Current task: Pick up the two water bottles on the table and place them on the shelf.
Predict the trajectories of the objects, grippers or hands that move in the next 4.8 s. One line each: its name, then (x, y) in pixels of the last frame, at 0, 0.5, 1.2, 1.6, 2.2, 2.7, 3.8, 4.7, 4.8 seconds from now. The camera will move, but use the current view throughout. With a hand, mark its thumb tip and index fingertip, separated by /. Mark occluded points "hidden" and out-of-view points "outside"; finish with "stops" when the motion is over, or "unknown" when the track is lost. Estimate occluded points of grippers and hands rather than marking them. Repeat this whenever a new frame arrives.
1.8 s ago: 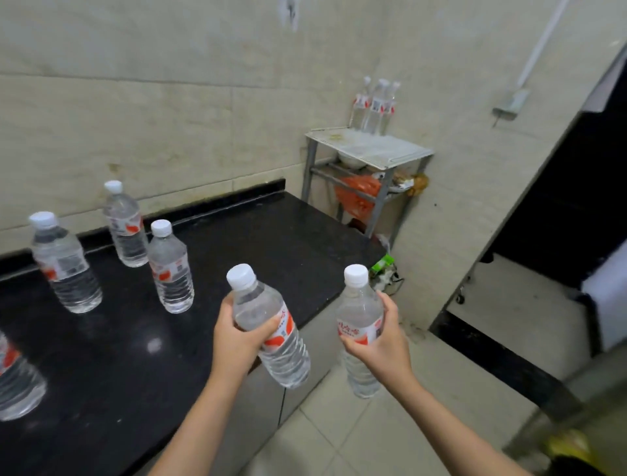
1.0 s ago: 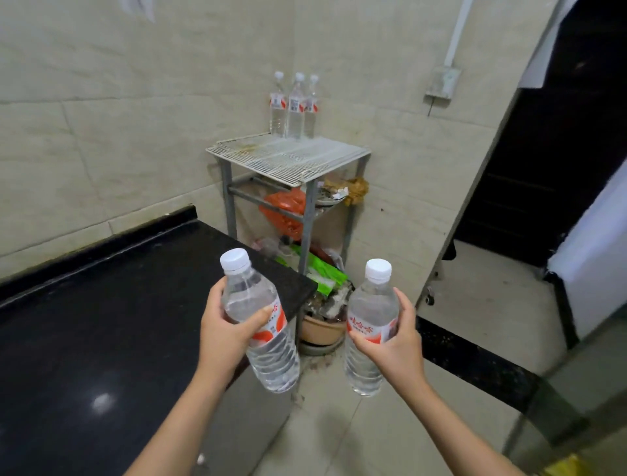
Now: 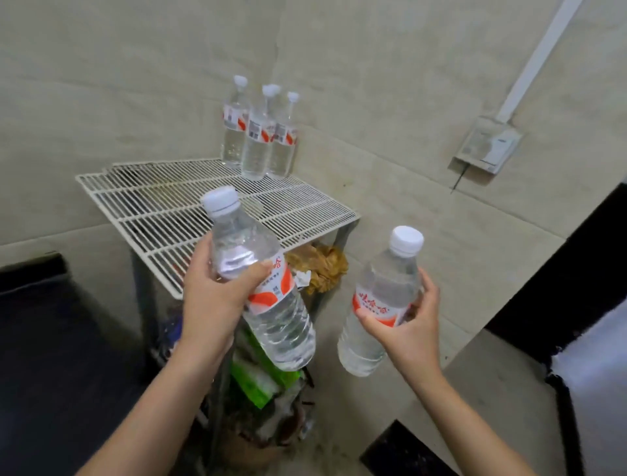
clear water bottle with red label: (260, 279) (272, 176) (266, 149) (271, 149) (272, 151) (272, 151) hidden hidden hidden
clear water bottle with red label: (379, 302) (363, 181) (313, 140) (312, 139) (323, 136) (323, 136) hidden hidden hidden
left hand: (271, 265)/(243, 226) (287, 152)/(267, 120) (291, 135)/(264, 112) (295, 138)/(270, 110) (239, 179)/(206, 148) (71, 334)/outside unknown
right hand: (353, 317)/(401, 269) (342, 187)/(381, 161) (295, 140)/(321, 125) (311, 137)/(315, 127) (285, 162)/(283, 141) (175, 264)/(136, 235) unknown

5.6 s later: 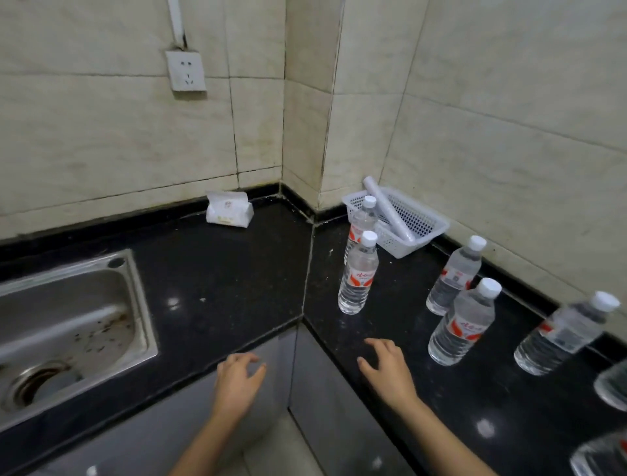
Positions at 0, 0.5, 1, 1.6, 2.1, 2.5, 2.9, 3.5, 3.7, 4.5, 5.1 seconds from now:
clear water bottle with red label: (361, 225) (361, 225) (361, 225) (361, 230) (359, 238) (350, 256) (379, 325) outside outside hidden hidden
clear water bottle with red label: (359, 274) (359, 274) (358, 273) (380, 287) (385, 308) (402, 351) outside outside hidden hidden hidden
left hand: (258, 362)/(254, 358) (285, 317)/(279, 310) (326, 270)/(314, 258) (370, 247)/(358, 222) (366, 255)/(359, 237) (354, 276)/(349, 253) (384, 356)/(379, 325) outside outside unknown
right hand: (357, 356)/(364, 338) (345, 292)/(381, 267) (342, 261)/(368, 232) (373, 266)/(397, 255) (385, 286)/(410, 278) (404, 320)/(432, 320) (465, 465)/outside unknown

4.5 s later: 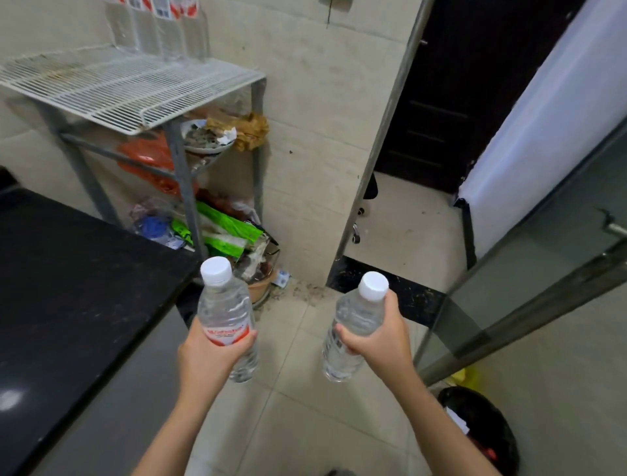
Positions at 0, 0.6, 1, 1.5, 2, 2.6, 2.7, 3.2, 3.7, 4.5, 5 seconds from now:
clear water bottle with red label: (227, 320) (313, 187) (285, 129) outside outside outside outside outside outside outside hidden
clear water bottle with red label: (354, 327) (354, 201) (316, 150) (255, 25) (207, 14) outside outside (91, 3) outside outside hidden
left hand: (254, 334)/(227, 310) (308, 218)/(269, 209) (272, 175)/(246, 162) (223, 29)/(206, 5) (166, 19)/(148, 7) outside outside outside (81, 15)/outside (43, 98)/(18, 103) (171, 187)/(150, 200)
right hand: (334, 328)/(361, 287) (346, 200)/(355, 177) (308, 147)/(314, 118) (244, 25)/outside (197, 2)/outside outside outside outside (80, 2)/outside (84, 55)/(50, 27) (165, 142)/(116, 127)

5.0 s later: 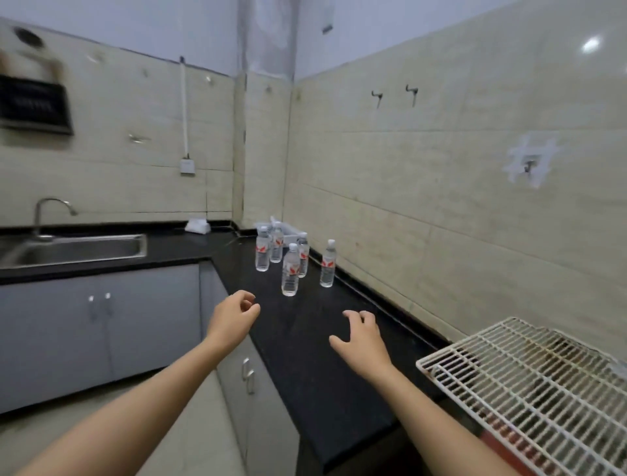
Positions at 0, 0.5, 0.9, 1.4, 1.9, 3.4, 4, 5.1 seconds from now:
clear water bottle with red label: (276, 242) (276, 242) (276, 242) (276, 242) (276, 242) (276, 242) (276, 242) (248, 255)
left hand: (256, 303)/(255, 298) (101, 269)/(106, 263) (32, 302)/(39, 298) (68, 247)/(72, 244) (84, 239)/(87, 238) (238, 246)/(239, 247) (270, 243)/(272, 234) (257, 252)/(260, 250)
right hand: (330, 333)/(343, 309) (229, 284)/(249, 262) (160, 301)/(181, 276) (172, 255)/(189, 239) (166, 246)/(178, 235) (252, 243)/(271, 234) (253, 244)/(267, 240) (252, 243)/(264, 240)

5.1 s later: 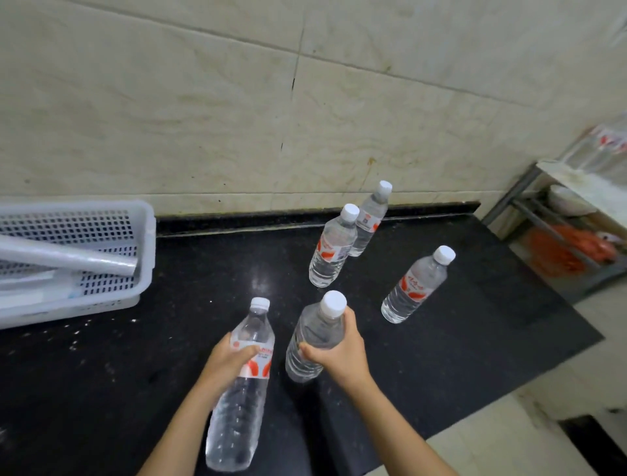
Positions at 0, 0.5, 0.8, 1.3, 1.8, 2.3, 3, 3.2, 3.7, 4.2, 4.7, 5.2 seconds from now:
clear water bottle with red label: (243, 383) (405, 382) (567, 442) outside outside outside outside outside outside outside outside outside
clear water bottle with red label: (315, 337) (457, 390) (595, 455) outside outside outside outside outside outside outside outside outside
left hand: (257, 348)/(259, 335) (424, 369)/(397, 327) (611, 451)/(543, 388) outside outside outside outside outside outside outside outside outside/(626, 166)
right hand: (299, 350)/(324, 306) (446, 388)/(477, 355) (581, 448)/(617, 421) outside outside outside outside outside outside outside outside outside

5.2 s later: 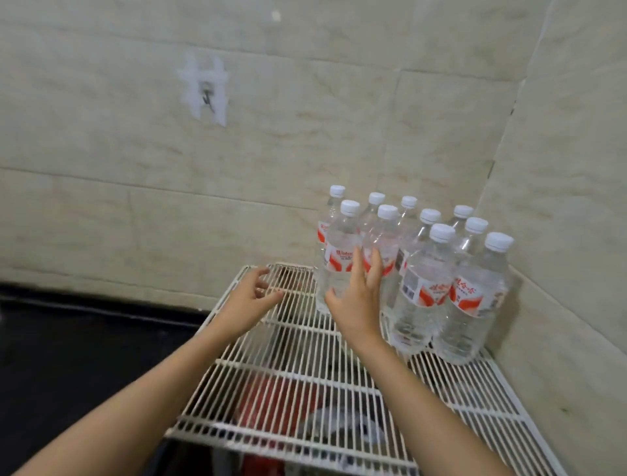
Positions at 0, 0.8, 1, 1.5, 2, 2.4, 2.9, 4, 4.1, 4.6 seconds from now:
left hand: (282, 291)/(272, 268) outside unknown
right hand: (326, 282)/(354, 238) outside outside outside outside outside outside outside outside outside

